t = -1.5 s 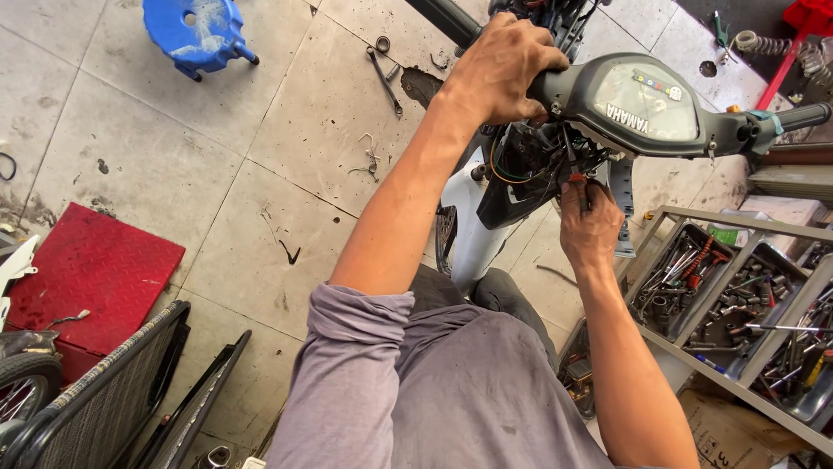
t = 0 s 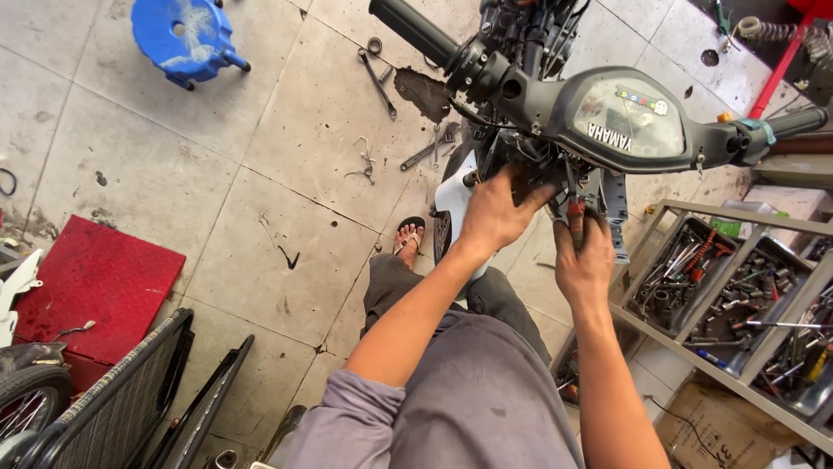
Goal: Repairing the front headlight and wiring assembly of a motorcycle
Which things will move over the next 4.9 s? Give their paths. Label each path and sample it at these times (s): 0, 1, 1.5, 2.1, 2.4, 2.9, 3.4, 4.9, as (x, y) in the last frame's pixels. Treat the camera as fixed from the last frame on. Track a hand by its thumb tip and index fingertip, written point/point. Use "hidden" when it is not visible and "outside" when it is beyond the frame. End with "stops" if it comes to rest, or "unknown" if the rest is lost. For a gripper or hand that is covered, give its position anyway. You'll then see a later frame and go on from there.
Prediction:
orange-handled needle-nose pliers: (575, 208) (582, 214) (588, 217) (580, 204) (568, 190) (571, 189) (570, 185) (550, 198)
headlight wiring bundle with yellow and green wires: (531, 176) (532, 170) (535, 164) (535, 164) (536, 161) (540, 161) (541, 159) (528, 171)
left hand: (551, 186)/(528, 177) (546, 198)/(561, 164) (560, 147)/(559, 155) (558, 155)/(539, 159) (554, 153)/(544, 155) (552, 159)/(548, 158) (550, 158)/(548, 157) (552, 190)/(553, 188)
right hand: (556, 228)/(570, 228) (564, 228)/(579, 232) (572, 230)/(582, 235) (566, 218)/(583, 216) (554, 212)/(571, 220) (558, 208)/(572, 212) (558, 200)/(574, 208) (580, 200)/(543, 205)

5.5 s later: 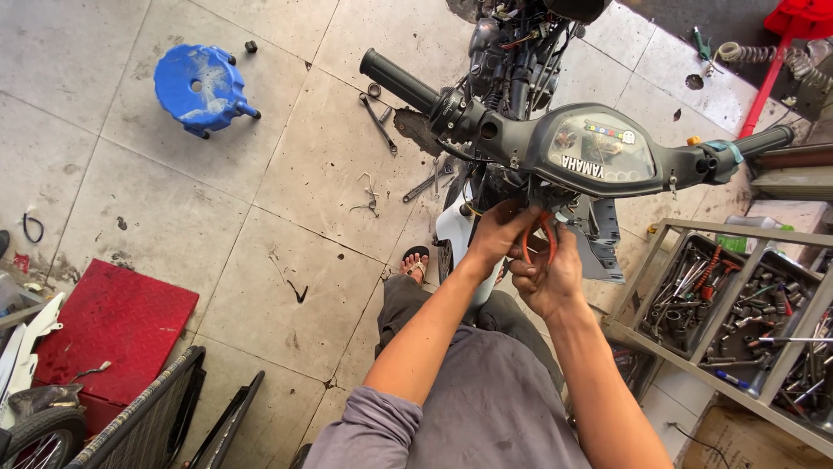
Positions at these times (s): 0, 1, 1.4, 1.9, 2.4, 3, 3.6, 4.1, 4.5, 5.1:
orange-handled needle-nose pliers: (539, 221) (555, 223) (558, 228) (549, 225) (546, 224) (533, 226) (547, 296) (542, 295) (532, 279) (538, 287)
left hand: (540, 208)/(536, 210) (555, 212)/(546, 214) (554, 220)/(550, 214) (546, 216)/(545, 209) (497, 183)/(493, 184) (491, 160)/(486, 154) (512, 175)/(505, 143) (514, 169)/(506, 142) (510, 162)/(501, 138) (517, 166)/(509, 145)
right hand: (559, 223)/(522, 238) (565, 215)/(553, 241) (573, 225)/(546, 239) (526, 234)/(557, 229) (572, 225)/(534, 230) (551, 247)/(513, 240) (556, 321)/(532, 308) (550, 324)/(531, 303) (544, 318)/(534, 286) (546, 322)/(541, 307)

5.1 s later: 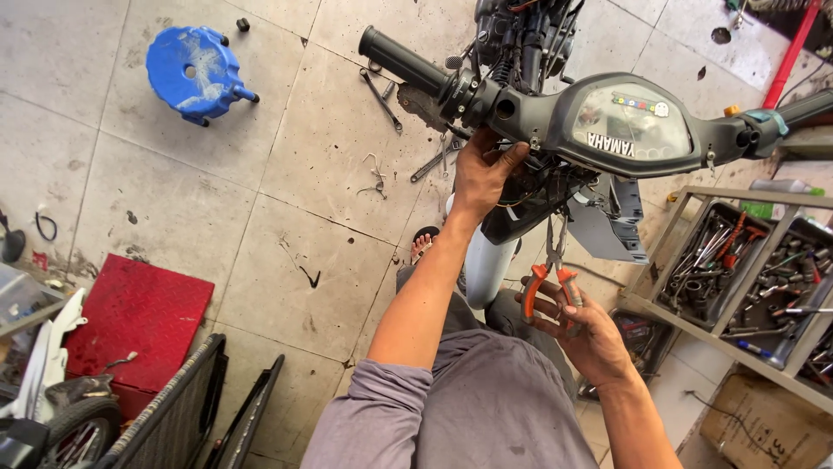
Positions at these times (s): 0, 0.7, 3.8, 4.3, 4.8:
orange-handled needle-nose pliers: (552, 272) (507, 276) (548, 253) (555, 267) hidden
Yamaha handlebar with speedometer: (621, 124) (632, 111) (565, 104) (578, 129) (577, 142)
left hand: (525, 147)/(515, 124) (527, 127)/(518, 112) (478, 130)/(479, 83) (483, 152)/(500, 90) (479, 149)/(507, 86)
right hand: (562, 309)/(555, 293) (511, 314)/(504, 277) (542, 236)/(527, 238) (566, 257)/(550, 261) (491, 251)/(488, 238)

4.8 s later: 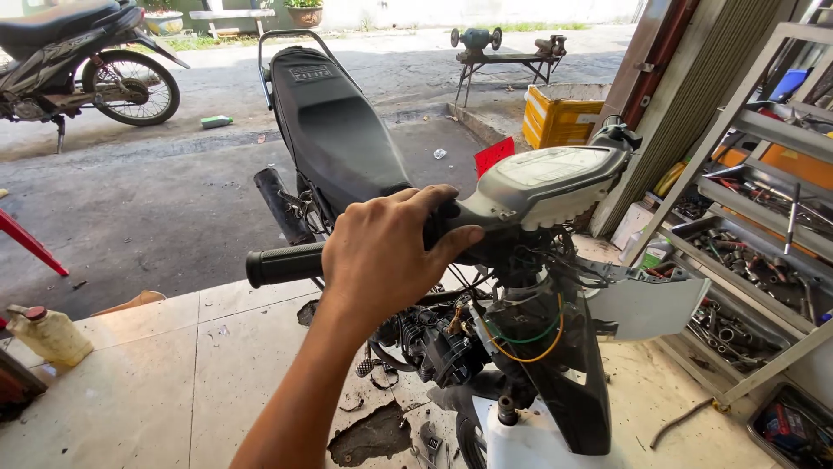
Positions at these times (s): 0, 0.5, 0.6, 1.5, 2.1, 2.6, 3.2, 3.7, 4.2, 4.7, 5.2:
headlight wiring bundle with yellow and green wires: (523, 323) (523, 323) (523, 323) (529, 260) (516, 284) (513, 289) (516, 287) (520, 278) (511, 268) (497, 287) (490, 271)
left hand: (482, 230)/(449, 188) (481, 238)/(448, 198) (482, 258)/(464, 239) (527, 243)/(529, 245) (493, 262)/(506, 270) (503, 279)/(511, 275) (504, 298)/(514, 276) (493, 287)/(500, 275) (533, 310)/(546, 280) (490, 278)/(493, 290) (503, 309)/(499, 297)

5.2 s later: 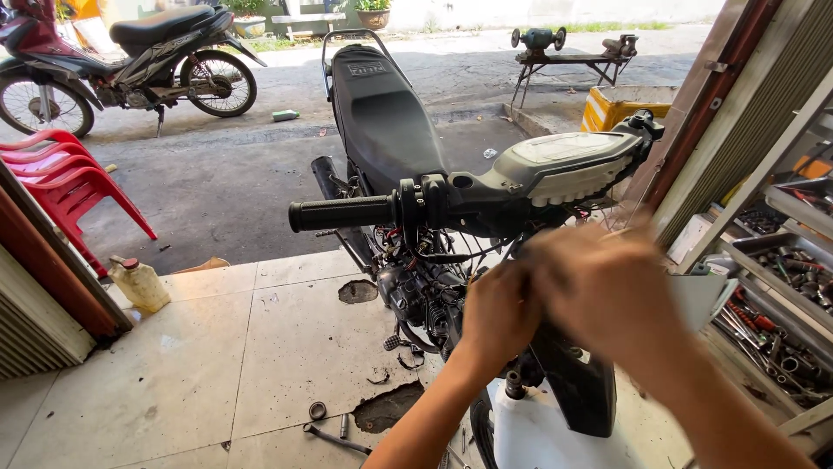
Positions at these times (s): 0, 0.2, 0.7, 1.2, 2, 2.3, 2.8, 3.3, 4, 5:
headlight wiring bundle with yellow and green wires: (527, 254) (536, 278) (535, 278) (537, 271) (537, 260) (532, 272) (542, 283) (532, 282) (548, 267) (548, 264)
left hand: (536, 292)/(533, 281) (509, 262)/(518, 237) (517, 260)/(533, 259) (517, 267)/(536, 243) (550, 288)/(551, 272) (521, 290)/(524, 284) (518, 263)/(517, 240) (532, 280)/(547, 269) (559, 270)/(544, 262) (530, 266)/(524, 258)
right hand: (545, 273)/(545, 264) (585, 227)/(589, 217) (550, 233)/(562, 232) (566, 244)/(558, 237) (553, 235)/(560, 233) (543, 252)/(544, 247) (555, 239)/(552, 244) (544, 286)/(537, 276) (553, 264)/(539, 247) (562, 225)/(555, 227)

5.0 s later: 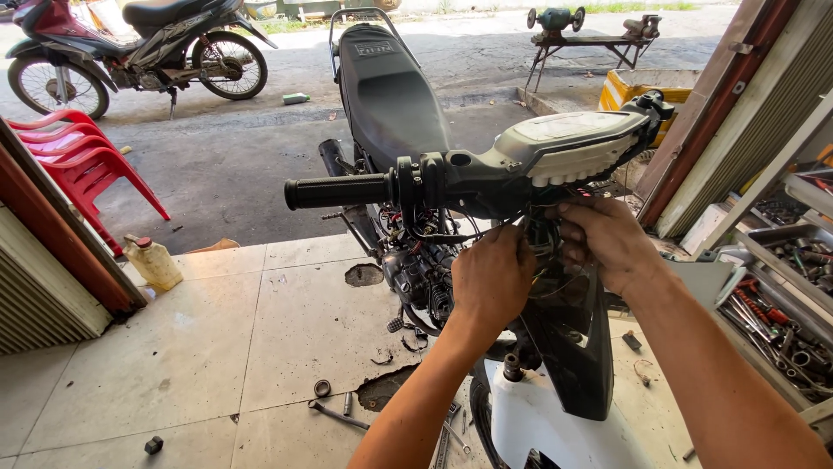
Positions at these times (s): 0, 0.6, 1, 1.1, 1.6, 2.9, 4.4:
headlight wiring bundle with yellow and green wires: (544, 245) (535, 263) (536, 268) (530, 267) (511, 259) (539, 264) (513, 250)
left hand: (525, 246)/(519, 239) (519, 248)/(530, 251) (505, 246)/(507, 254) (501, 260)/(504, 270) (553, 302)/(540, 302) (536, 249)/(538, 236) (527, 260)/(534, 257)
right hand: (559, 205)/(553, 207) (563, 211)/(554, 210) (558, 221)/(549, 215) (557, 218)/(552, 215) (527, 233)/(531, 238) (549, 247)/(540, 239) (511, 270)/(514, 266)

